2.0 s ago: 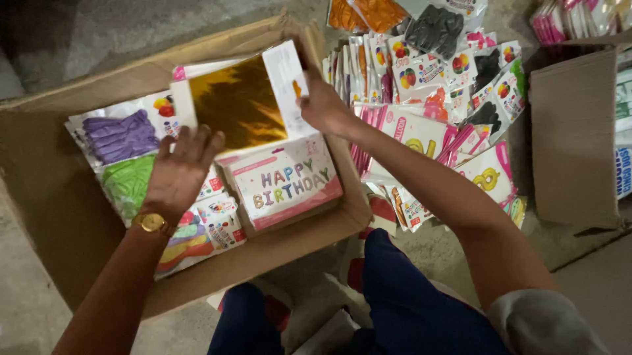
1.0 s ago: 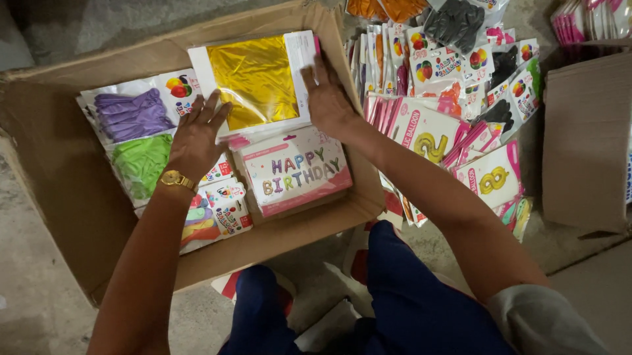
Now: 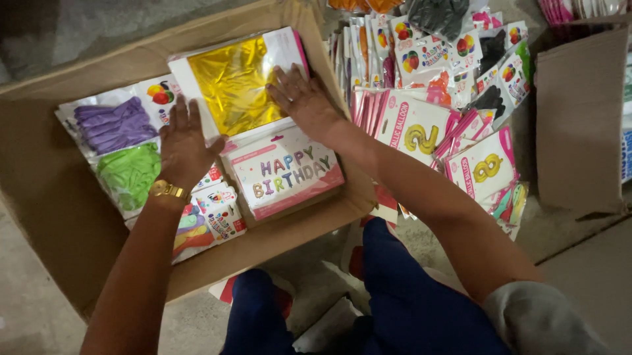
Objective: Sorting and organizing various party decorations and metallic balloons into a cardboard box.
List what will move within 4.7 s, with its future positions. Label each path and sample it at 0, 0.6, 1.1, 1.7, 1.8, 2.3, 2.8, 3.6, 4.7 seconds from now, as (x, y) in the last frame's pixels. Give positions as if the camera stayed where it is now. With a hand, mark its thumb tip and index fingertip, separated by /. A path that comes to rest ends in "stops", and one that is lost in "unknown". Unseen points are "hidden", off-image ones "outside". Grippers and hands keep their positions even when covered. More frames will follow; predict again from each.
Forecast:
gold foil number 2 balloon packet: (416, 131) (416, 131) (419, 132) (422, 131) (422, 129) (433, 104) (451, 69) (325, 84) (265, 83)
left hand: (225, 141)/(190, 100) (288, 116)/(285, 98) (387, 138)/(392, 134) (385, 141)/(379, 138) (385, 139)/(380, 133) (410, 111)/(386, 81) (384, 81)/(383, 74) (264, 58)/(264, 30) (227, 141)/(229, 128)
right hand: (296, 109)/(269, 85) (377, 77)/(364, 65) (389, 125)/(394, 122) (379, 127)/(389, 126) (380, 127)/(392, 124) (464, 87)/(455, 84) (545, 67)/(531, 66) (403, 82)/(409, 73) (341, 79)/(344, 65)

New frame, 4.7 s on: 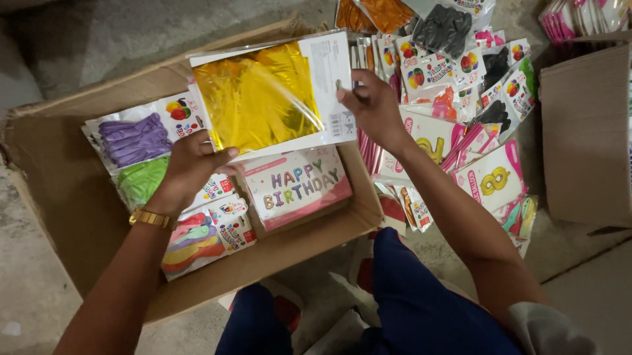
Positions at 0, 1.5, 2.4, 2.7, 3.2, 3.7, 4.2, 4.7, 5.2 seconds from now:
gold foil number 2 balloon packet: (271, 97) (248, 102) (251, 103) (254, 105) (260, 100) (262, 96) (272, 110) (355, 105) (355, 105)
left hand: (234, 150)/(237, 138) (218, 146)/(198, 124) (215, 146)/(186, 112) (217, 146)/(197, 107) (234, 134)/(216, 95) (240, 132)/(225, 89) (234, 143)/(226, 122) (365, 140)/(382, 127) (403, 180)/(403, 172)
right hand: (340, 92)/(343, 79) (319, 127)/(305, 97) (313, 142)/(294, 110) (315, 142)/(292, 111) (309, 129)/(294, 102) (293, 121)/(283, 85) (299, 121)/(292, 98) (377, 96)/(375, 88) (383, 144)/(383, 144)

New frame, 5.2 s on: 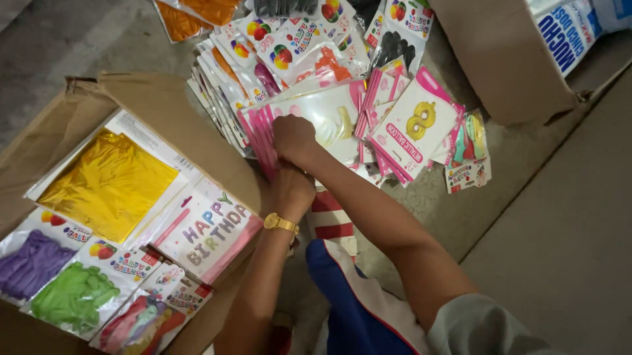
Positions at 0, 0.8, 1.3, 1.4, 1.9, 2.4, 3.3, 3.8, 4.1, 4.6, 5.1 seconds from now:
gold foil number 2 balloon packet: (321, 123) (315, 124) (305, 82) (287, 49) (138, 85) (27, 211) (88, 187) (93, 175) stops
gold foil number 3 balloon packet: hidden hidden (293, 145) (293, 145) (293, 145) (293, 145) (293, 145) (293, 145) (293, 145) (326, 124) (322, 122)
left hand: (310, 169)/(308, 160) (305, 173)/(287, 150) (274, 155)/(276, 144) (271, 156)/(274, 144) (169, 179)/(131, 163) (68, 275)/(54, 281) (106, 247)/(96, 245) (111, 234)/(90, 228) (117, 230)/(99, 223) (295, 176)/(293, 175) (287, 169)/(279, 159)
right hand: (280, 137)/(282, 135) (269, 145)/(284, 140) (273, 91)/(289, 70) (293, 75)/(307, 58) (258, 37)/(254, 36) (139, 186)/(87, 149) (166, 166)/(138, 145) (166, 165)/(136, 146) (168, 191)/(130, 169) (280, 136)/(281, 137) (272, 141)/(275, 140)

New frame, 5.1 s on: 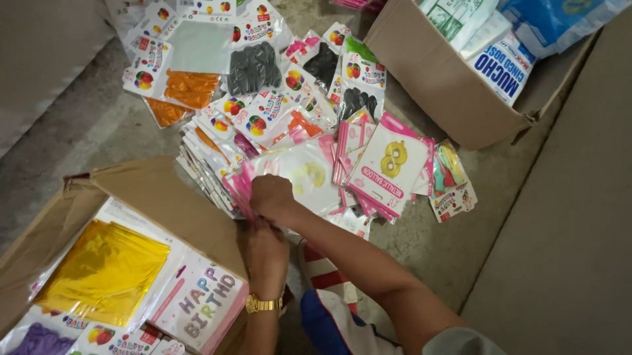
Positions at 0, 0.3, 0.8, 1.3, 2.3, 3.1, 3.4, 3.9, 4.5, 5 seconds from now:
gold foil number 3 balloon packet: (299, 177) (283, 175) (214, 167) (211, 161) (13, 321) (68, 354) outside (76, 340) (90, 329) (98, 308)
left hand: (274, 227)/(265, 219) (258, 219)/(232, 203) (225, 210)/(235, 207) (228, 223)/(221, 211) outside outside outside outside outside (62, 350)/(60, 349)
right hand: (258, 202)/(261, 199) (232, 191)/(247, 180) (243, 149)/(257, 144) (261, 123)/(277, 130) (124, 229)/(125, 211) (149, 265)/(137, 251) (145, 269)/(135, 256) (146, 264)/(136, 251) (145, 259)/(142, 246) (151, 245)/(148, 235)

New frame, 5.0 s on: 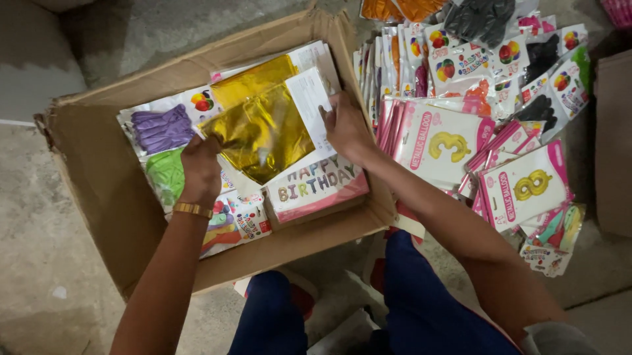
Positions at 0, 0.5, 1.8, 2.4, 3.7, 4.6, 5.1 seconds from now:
gold foil number 3 balloon packet: (269, 131) (268, 93) (276, 95) (289, 102) stops
gold foil number 3 balloon packet: (444, 145) (444, 145) (444, 145) (444, 145) (443, 147) (489, 94) (484, 83)
left hand: (217, 141)/(217, 139) (234, 143)/(231, 134) (246, 140)/(236, 103) (276, 144)/(274, 113) (407, 157)/(398, 142) (406, 121)/(393, 110) (408, 143)/(396, 104)
right hand: (332, 115)/(334, 105) (325, 91)/(336, 56) (329, 107)/(319, 77) (357, 101)/(349, 77) (389, 144)/(394, 146) (534, 89)/(562, 73) (551, 84)/(577, 71)

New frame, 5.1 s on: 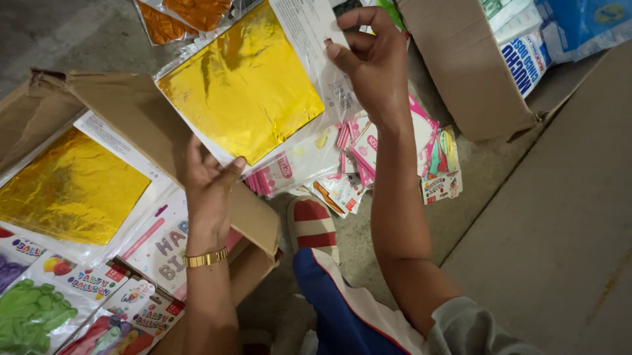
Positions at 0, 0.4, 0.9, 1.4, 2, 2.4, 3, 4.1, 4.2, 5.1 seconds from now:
gold foil number 3 balloon packet: (259, 79) (254, 78) (63, 97) (51, 208) (56, 195) (51, 197) (52, 193) (65, 187) (67, 187) (55, 204)
left hand: (243, 162)/(209, 126) (252, 164)/(202, 124) (89, 202)/(48, 171) (80, 273)/(66, 278) (77, 262)/(46, 247) (72, 261)/(25, 244) (72, 254)/(32, 229) (89, 229)/(31, 232) (85, 232)/(25, 231) (168, 218)/(168, 194)
right hand: (330, 47)/(344, 25) (327, 47)/(340, 26) (226, 66)/(223, 54) (142, 177)/(103, 167) (144, 161)/(103, 139) (133, 171)/(85, 149) (127, 174)/(94, 146) (154, 182)/(114, 155) (156, 184)/(117, 155) (210, 116)/(201, 99)

